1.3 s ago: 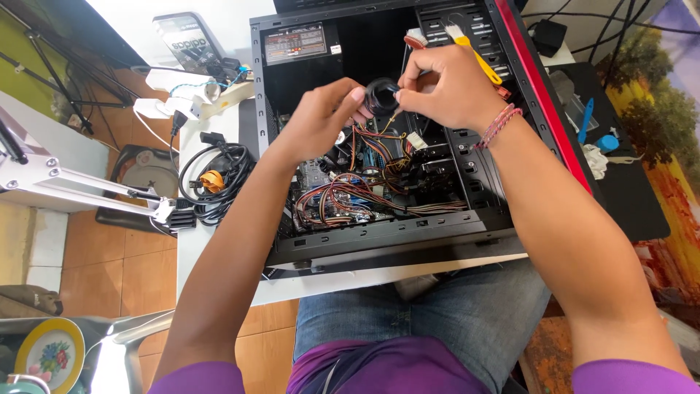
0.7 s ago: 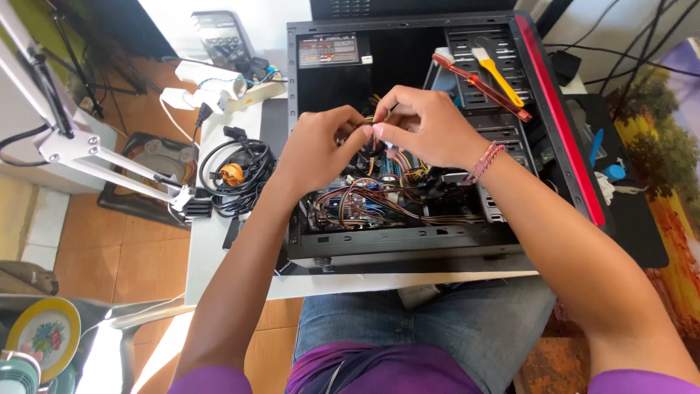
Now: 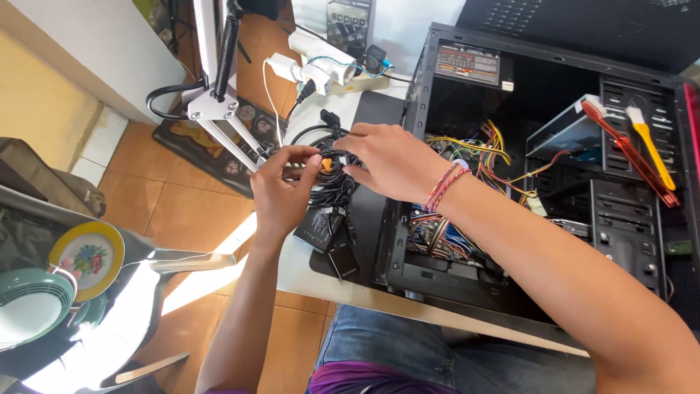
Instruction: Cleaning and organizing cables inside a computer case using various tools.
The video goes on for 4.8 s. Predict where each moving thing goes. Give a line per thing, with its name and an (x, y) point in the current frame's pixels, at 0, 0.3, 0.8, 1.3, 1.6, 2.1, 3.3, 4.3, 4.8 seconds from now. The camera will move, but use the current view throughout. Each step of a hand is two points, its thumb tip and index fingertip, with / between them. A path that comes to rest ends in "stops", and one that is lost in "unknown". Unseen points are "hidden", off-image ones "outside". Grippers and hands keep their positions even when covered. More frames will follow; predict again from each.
small coiled black cable: (332, 163) (331, 164) (337, 181) stops
power cable with black connector: hidden hidden hidden hidden (480, 216) (494, 222) (496, 233) (475, 222) (489, 210)
left hand: (317, 156)/(314, 152) (318, 156)/(311, 156) (323, 163)/(315, 152) (442, 214)/(441, 198) (480, 240)/(482, 225) (468, 249)/(465, 234) (472, 247)/(472, 236) (475, 226)/(457, 217) (475, 216)/(474, 210)
right hand: (349, 172)/(339, 151) (355, 168)/(354, 152) (391, 168)/(393, 162) (469, 205)/(468, 189) (503, 184)/(510, 179) (507, 242)/(511, 227) (505, 250)/(514, 233) (510, 251)/(515, 237) (493, 226)/(513, 211)

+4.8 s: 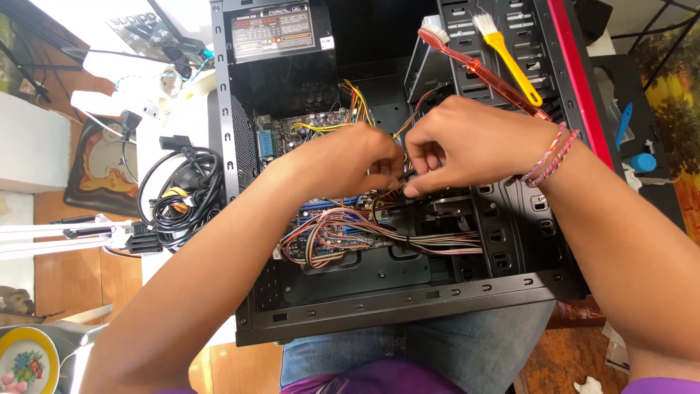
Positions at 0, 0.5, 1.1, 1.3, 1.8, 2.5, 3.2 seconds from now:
red toothbrush: (483, 72) (483, 72) (475, 56) (480, 15) (470, 70) (461, 82) (470, 73)
power cable with black connector: (402, 176) (416, 142) (409, 124) (407, 116) (393, 98) (386, 109) (389, 108)
left hand: (391, 187)/(389, 178) (404, 160)/(401, 145) (404, 139)/(401, 131) (403, 131)/(398, 126) (392, 104)/(391, 116) (395, 121)/(391, 121) (392, 121)/(392, 113)
right hand: (407, 198)/(430, 170) (421, 157)/(429, 128) (471, 59)/(484, 53) (475, 27)/(479, 16) (450, 81)/(455, 68) (440, 98)/(446, 83) (446, 93)/(453, 75)

